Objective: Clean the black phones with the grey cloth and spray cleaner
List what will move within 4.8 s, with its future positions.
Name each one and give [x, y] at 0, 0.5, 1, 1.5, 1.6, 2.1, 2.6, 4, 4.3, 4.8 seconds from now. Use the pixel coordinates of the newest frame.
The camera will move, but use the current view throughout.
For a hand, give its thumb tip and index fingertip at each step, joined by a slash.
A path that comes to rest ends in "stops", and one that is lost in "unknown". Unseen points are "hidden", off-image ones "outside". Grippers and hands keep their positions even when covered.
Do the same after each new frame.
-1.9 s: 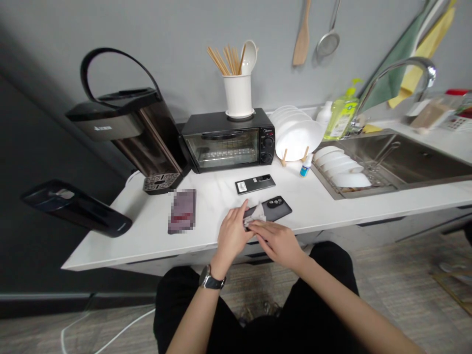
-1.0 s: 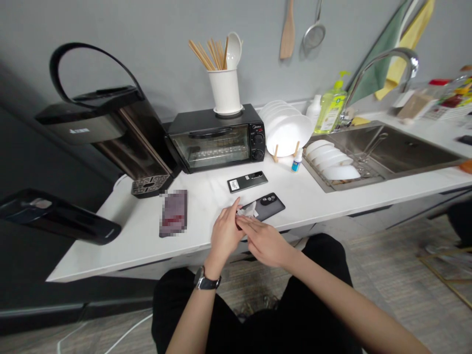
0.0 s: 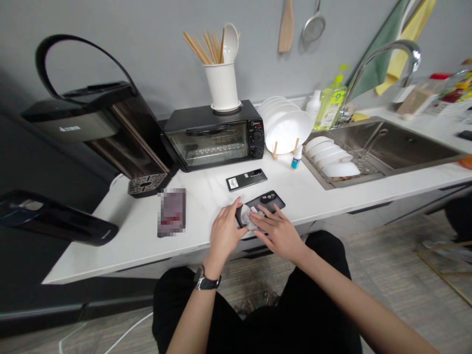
grey cloth: [248, 216] [260, 201] [261, 209] [268, 198] [268, 196] [243, 221] [265, 198] [270, 198] [244, 214] [270, 200]
right hand: [256, 231]/[248, 217] [253, 215]/[254, 196] [267, 224]/[267, 204] [261, 208]/[270, 189] [262, 207]/[269, 190] [244, 236]/[241, 216] [263, 208]/[270, 190] [278, 203]/[270, 196] [251, 217]/[244, 203] [278, 200]/[272, 196]

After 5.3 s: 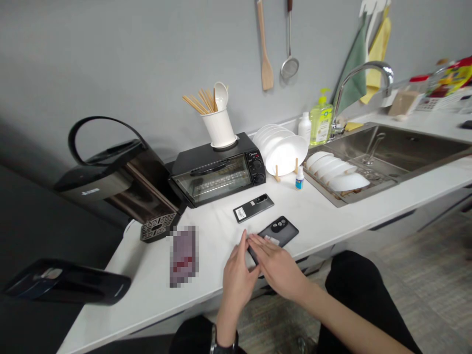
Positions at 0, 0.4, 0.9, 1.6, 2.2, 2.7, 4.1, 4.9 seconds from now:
grey cloth: [280, 226] [278, 224] [278, 232] [258, 253] [259, 258] [301, 206] [301, 210] [294, 213]
matte black phone with oval camera: [274, 239] [270, 241] [269, 243] [276, 243] [278, 244] [268, 227] [274, 231] [274, 231]
glossy black phone with white label: [254, 207] [254, 207] [254, 207] [254, 207] [254, 207] [254, 207] [253, 204] [267, 225]
left hand: [255, 263]/[245, 231] [263, 262]/[248, 230] [265, 264]/[248, 229] [264, 269]/[249, 231] [262, 267]/[253, 231] [248, 237]/[252, 233] [250, 215]/[246, 201] [266, 243]/[257, 221]
right hand: [262, 262]/[247, 243] [282, 231]/[275, 220] [283, 235]/[270, 226] [266, 266]/[253, 247] [266, 268]/[257, 253] [308, 205]/[306, 216] [304, 205]/[306, 215] [298, 212]/[300, 218]

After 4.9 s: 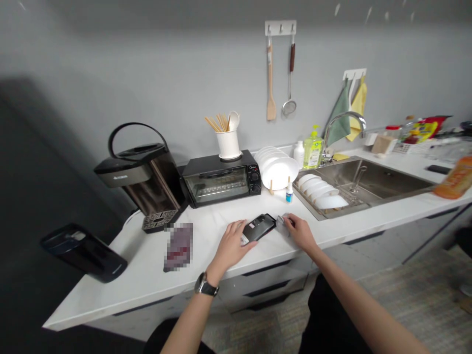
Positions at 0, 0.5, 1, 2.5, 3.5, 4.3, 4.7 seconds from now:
grey cloth: [281, 220] [262, 220] [252, 242] [266, 226] [243, 234] [243, 230] [260, 232]
glossy black phone with white label: [257, 227] [251, 236] [255, 232] stops
left hand: [254, 243]/[249, 223] [247, 251]/[236, 225] [244, 252]/[235, 224] [247, 251]/[236, 223] stops
right hand: [285, 219]/[286, 226] [266, 220]/[262, 216] [255, 252]/[248, 238] [264, 242]/[261, 227] [241, 245]/[243, 229] [241, 237]/[243, 226] [260, 244]/[257, 231]

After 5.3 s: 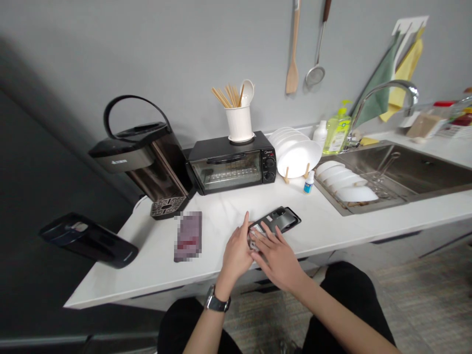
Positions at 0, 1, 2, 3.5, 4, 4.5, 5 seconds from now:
grey cloth: [254, 241] [263, 235] [286, 212] [283, 225] hidden hidden hidden
left hand: [252, 245]/[247, 213] [256, 245]/[246, 212] [263, 244]/[250, 212] [262, 245]/[249, 211] [252, 245]/[248, 213] [262, 245]/[250, 211] [260, 245]/[249, 211]
right hand: [253, 253]/[248, 235] [266, 248]/[260, 230] [283, 221]/[283, 208] [282, 234]/[278, 219] [250, 244]/[247, 226] [280, 219]/[279, 207] [273, 242]/[266, 226]

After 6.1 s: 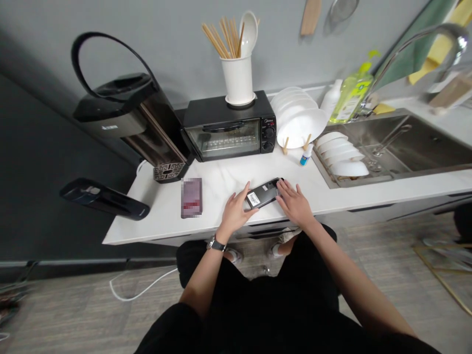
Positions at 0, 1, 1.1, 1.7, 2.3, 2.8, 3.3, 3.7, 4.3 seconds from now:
left hand: [258, 208]/[250, 181] [255, 208]/[247, 181] [253, 208]/[246, 181] [254, 209]/[245, 180] [254, 208]/[246, 181] [256, 209]/[247, 181] [257, 209]/[246, 182] [254, 205]/[247, 190] [249, 204]/[248, 199]
right hand: [277, 197]/[276, 183] [259, 197]/[257, 185] [249, 206]/[246, 192] [254, 203]/[251, 190] [255, 202]/[253, 187] [265, 197]/[263, 181] [273, 193]/[270, 179] [284, 187]/[279, 178] [254, 204]/[242, 192]

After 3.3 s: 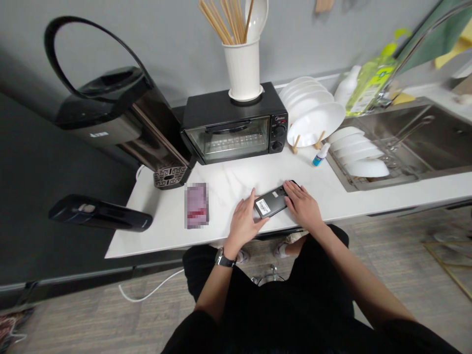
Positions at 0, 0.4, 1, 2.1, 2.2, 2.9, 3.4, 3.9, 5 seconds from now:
left hand: [269, 218]/[256, 189] [266, 214]/[257, 197] [260, 213]/[259, 206] [262, 212]/[258, 206] [261, 212]/[258, 205] [261, 212]/[258, 205] [261, 212]/[258, 206] [259, 213]/[256, 205] [255, 214]/[253, 203]
right hand: [286, 199]/[282, 184] [298, 193]/[291, 183] [268, 214]/[253, 202] [288, 203]/[279, 182] [278, 212]/[266, 191] [280, 211]/[272, 187] [287, 202]/[278, 182] [269, 216]/[257, 193] [260, 218]/[248, 199]

